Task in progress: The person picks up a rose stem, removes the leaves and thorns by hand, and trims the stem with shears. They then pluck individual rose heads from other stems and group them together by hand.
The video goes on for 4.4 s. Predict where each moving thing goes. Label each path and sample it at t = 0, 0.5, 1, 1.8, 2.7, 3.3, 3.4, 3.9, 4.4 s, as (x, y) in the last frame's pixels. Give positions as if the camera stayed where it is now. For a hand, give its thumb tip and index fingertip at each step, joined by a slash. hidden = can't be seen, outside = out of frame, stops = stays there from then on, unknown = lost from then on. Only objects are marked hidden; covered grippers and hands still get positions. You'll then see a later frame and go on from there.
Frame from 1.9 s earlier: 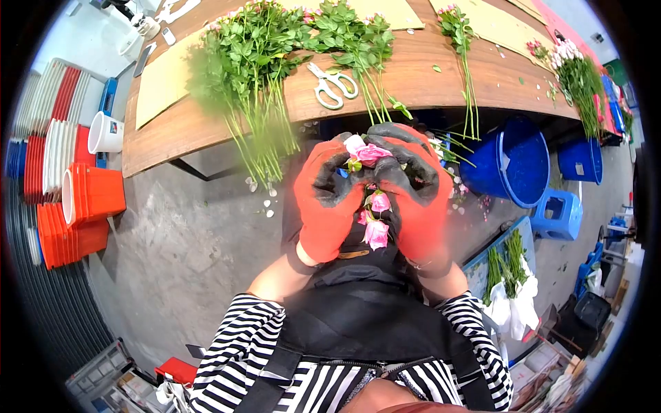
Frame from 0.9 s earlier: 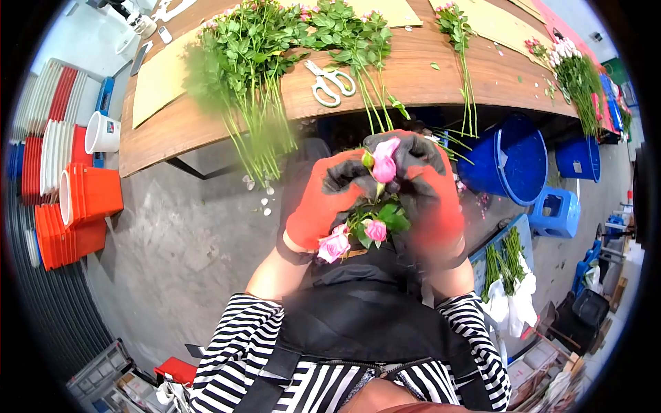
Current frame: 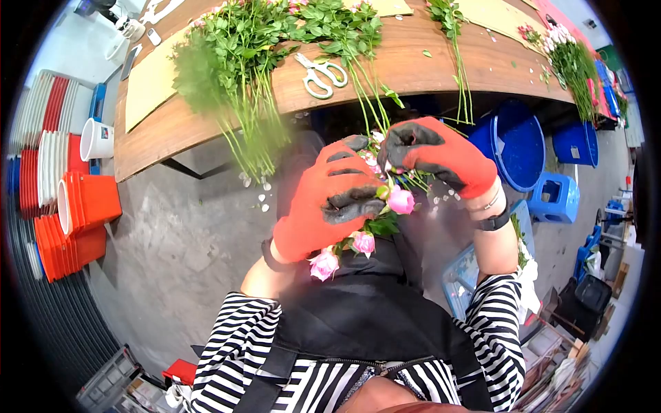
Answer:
pink spray rose stem with green bud: (378, 217) (359, 183) (360, 189) (362, 181) (364, 171) (373, 181) (373, 181) (374, 204) (376, 203)
left hand: (370, 211)/(377, 187) (356, 172)/(343, 153) (352, 168)/(356, 146) (348, 162)/(351, 135) (363, 173)/(361, 139) (365, 174)/(370, 145) (368, 174)/(372, 151) (370, 190)/(382, 157) (367, 199)/(384, 174)
right hand: (405, 169)/(389, 151) (375, 173)/(379, 138) (389, 169)/(369, 128) (370, 172)/(375, 132) (365, 175)/(367, 123) (395, 166)/(390, 136) (404, 157)/(394, 134) (406, 184)/(397, 149) (413, 157)/(398, 153)

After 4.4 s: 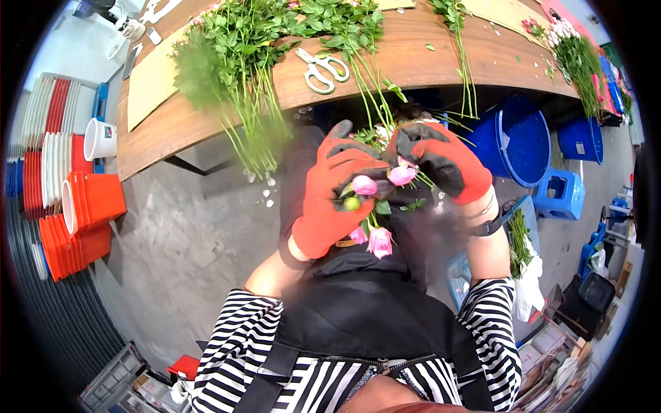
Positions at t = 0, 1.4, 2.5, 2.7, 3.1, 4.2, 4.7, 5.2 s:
pink spray rose stem with green bud: (376, 200) (369, 175) (369, 165) (372, 165) (375, 165) (377, 175) (386, 192) (381, 199)
left hand: (367, 196)/(384, 171) (359, 164)/(359, 142) (369, 168)/(366, 140) (368, 169)/(363, 143) (370, 164)/(364, 141) (372, 180)/(377, 156) (383, 193)/(391, 167) (370, 197)/(386, 175)
right hand: (414, 152)/(399, 149) (383, 156)/(387, 132) (380, 171)/(394, 124) (383, 169)/(395, 133) (410, 143)/(423, 110) (401, 166)/(392, 142) (424, 176)/(413, 135) (417, 167)/(411, 143)

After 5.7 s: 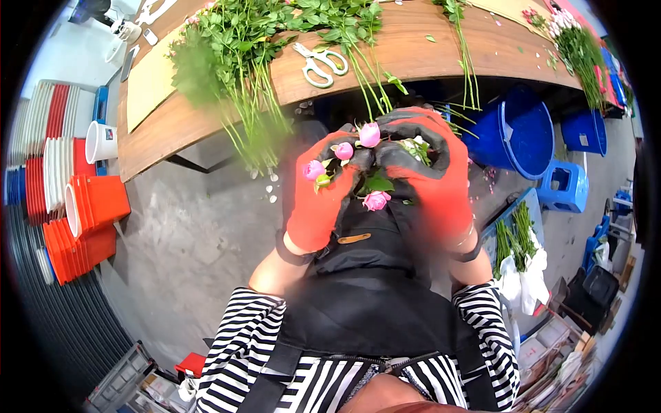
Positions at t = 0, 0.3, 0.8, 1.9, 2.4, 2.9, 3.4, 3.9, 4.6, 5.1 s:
pink spray rose stem with green bud: (364, 168) (365, 169) (342, 147) (378, 193) (385, 188) (386, 197) (370, 209) (377, 222) (373, 196) (378, 190)
left hand: (357, 164)/(358, 139) (358, 161)/(357, 140) (337, 139)/(330, 118) (361, 172)/(361, 146) (360, 160)/(365, 146) (366, 163)/(375, 153) (367, 178)/(378, 161) (367, 200)/(382, 181) (358, 169)/(356, 148) (353, 157)/(358, 144)
right hand: (384, 168)/(392, 130) (380, 159)/(385, 133) (369, 177)/(377, 133) (382, 168)/(390, 142) (403, 150)/(399, 127) (396, 164)/(387, 136) (409, 181)/(395, 136) (416, 168)/(399, 148) (378, 162)/(385, 137) (386, 156)/(389, 123)

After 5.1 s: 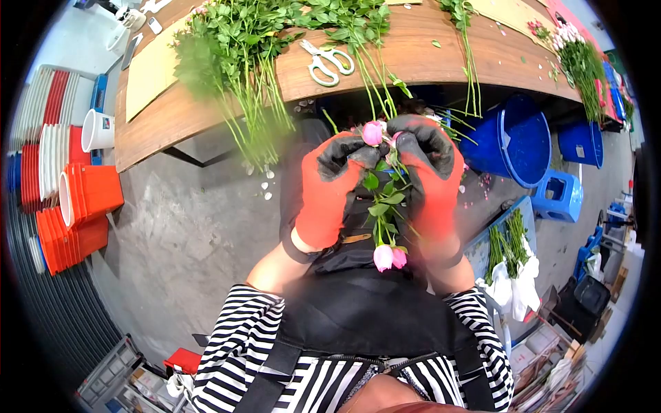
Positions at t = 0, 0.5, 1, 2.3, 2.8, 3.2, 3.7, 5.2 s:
pink spray rose stem with green bud: (384, 191) (373, 198) (354, 189) (307, 53) (470, 36) stops
leafy pink spray rose stem: (376, 42) (376, 42) (376, 42) (376, 42) (376, 42) (387, 41) (402, 24) (323, 105)
left hand: (364, 157)/(369, 144) (370, 161)/(371, 144) (357, 144)/(370, 135) (269, 27)/(285, 15) (296, 128)/(313, 117) (310, 139)/(326, 129) (316, 121)/(325, 106) (305, 118)/(295, 102)
right hand: (396, 157)/(401, 124) (392, 159)/(396, 133) (397, 142)/(402, 117) (413, 174)/(411, 150) (446, 84)/(455, 79) (392, 100)/(389, 95) (423, 123)/(437, 106) (366, 164)/(374, 120)

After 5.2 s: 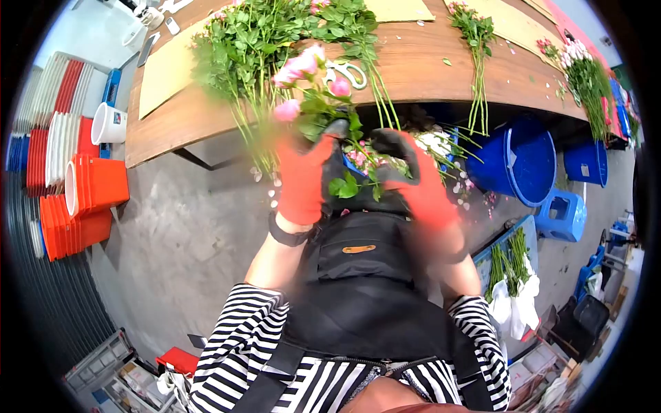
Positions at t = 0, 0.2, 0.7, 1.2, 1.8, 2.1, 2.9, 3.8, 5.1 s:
leafy pink spray rose stem: (336, 119) (298, 109) (359, 126) (368, 131) (335, 110) (383, 148) (409, 172) (420, 180) (420, 180)
left hand: (319, 130)/(310, 115) (296, 118)/(285, 101) (373, 155)/(361, 136) (381, 168)/(370, 138) (343, 133)/(328, 115) (375, 172)/(366, 140) (391, 177)/(391, 138) (398, 182)/(394, 152) (405, 184)/(396, 153)
right hand: (375, 178)/(384, 136) (368, 186)/(371, 156) (381, 177)/(372, 145) (385, 179)/(385, 157) (416, 186)/(428, 155) (441, 157)/(449, 114) (402, 182)/(401, 123) (418, 172)/(426, 145) (426, 176)/(438, 146)

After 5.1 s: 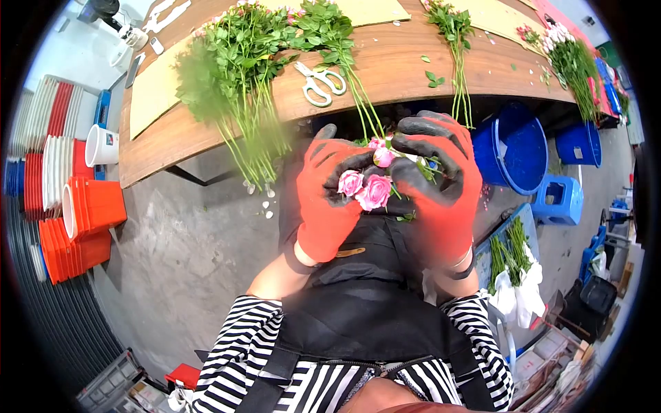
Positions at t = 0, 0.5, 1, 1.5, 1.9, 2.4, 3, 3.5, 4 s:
leafy pink spray rose stem: (371, 176) (384, 190) (359, 168) (363, 172) (361, 166) (360, 165) (361, 167) (388, 196) (360, 171)
left hand: (379, 183)/(368, 153) (374, 200)/(390, 167) (359, 174)/(358, 150) (366, 189)/(371, 152) (368, 181)/(357, 150) (369, 183)/(360, 152) (359, 179)/(356, 152) (371, 203)/(389, 181) (364, 184)/(358, 157)
right hand: (399, 173)/(407, 143) (410, 176)/(414, 142) (407, 184)/(412, 146) (376, 185)/(383, 140) (386, 176)/(403, 146) (407, 164)/(420, 138) (411, 155)/(416, 122) (421, 186)/(415, 146) (404, 182)/(413, 152)

